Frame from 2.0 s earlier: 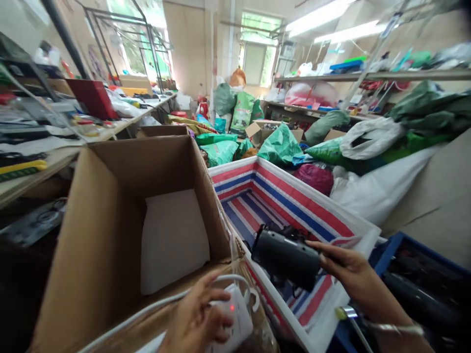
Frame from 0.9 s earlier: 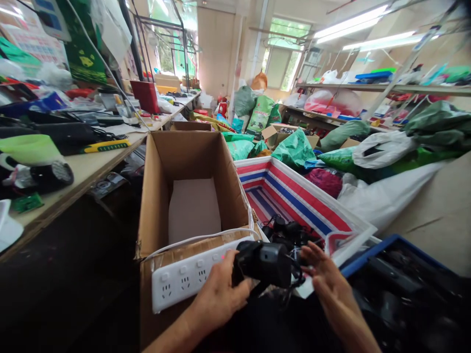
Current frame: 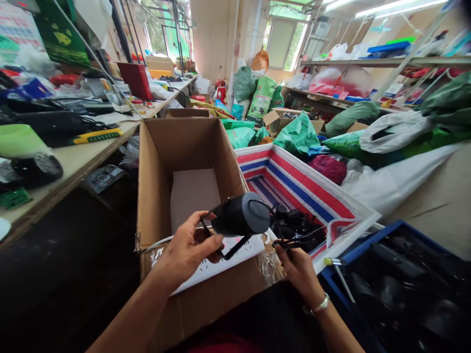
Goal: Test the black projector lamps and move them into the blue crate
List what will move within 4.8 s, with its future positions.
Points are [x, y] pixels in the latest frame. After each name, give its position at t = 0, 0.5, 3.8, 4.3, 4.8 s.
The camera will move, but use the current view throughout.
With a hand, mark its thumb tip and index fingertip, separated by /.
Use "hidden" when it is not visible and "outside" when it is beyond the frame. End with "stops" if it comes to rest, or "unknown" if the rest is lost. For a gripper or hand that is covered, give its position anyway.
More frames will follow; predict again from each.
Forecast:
black projector lamp: [241, 216] [238, 202] [226, 203] [231, 204] [252, 235]
left hand: [227, 235]/[219, 222] [212, 225]/[204, 213] [212, 227]/[206, 214] [214, 230]/[208, 215] [225, 256]/[235, 237]

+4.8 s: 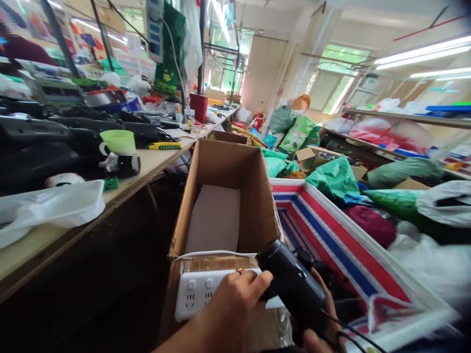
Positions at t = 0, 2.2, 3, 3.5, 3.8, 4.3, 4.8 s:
black projector lamp: hidden [290, 258] [277, 264] [342, 252] [348, 305] [311, 296] [306, 283]
right hand: [308, 317]/[309, 277] [310, 262]/[311, 264] [279, 258]/[278, 261] [369, 268]/[364, 271] [374, 339]/[372, 275] [368, 346]/[374, 296] [299, 326]/[300, 311]

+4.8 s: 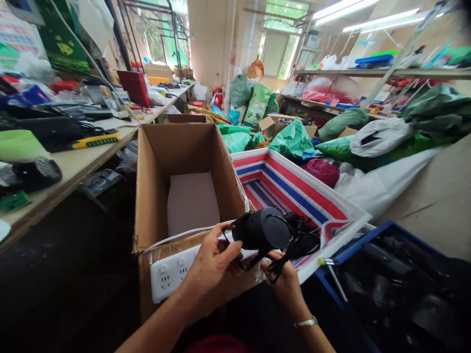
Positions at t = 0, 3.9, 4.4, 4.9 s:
black projector lamp: [261, 230] [219, 201] [220, 202] [240, 228]
left hand: [244, 239]/[237, 229] [207, 220]/[205, 211] [203, 220]/[204, 214] [218, 247]/[224, 231]

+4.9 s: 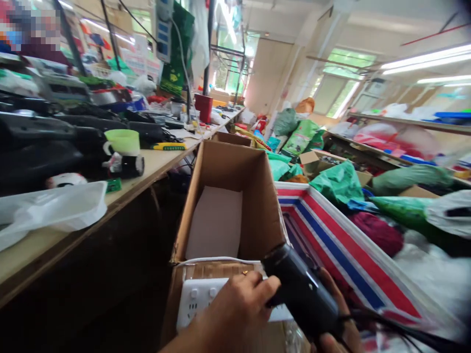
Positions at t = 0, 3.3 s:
left hand: [268, 303]/[280, 286] [314, 278]/[306, 272]

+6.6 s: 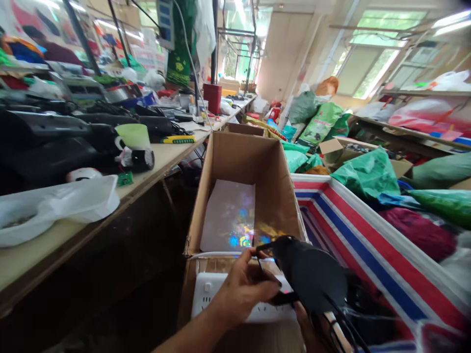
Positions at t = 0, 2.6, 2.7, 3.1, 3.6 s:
black projector lamp: [309, 273] [290, 228] [292, 229] [288, 237] [324, 305]
left hand: [285, 287]/[268, 262] [280, 254]/[263, 229] [283, 256]/[264, 230] [276, 264]/[264, 240] [292, 337]/[310, 327]

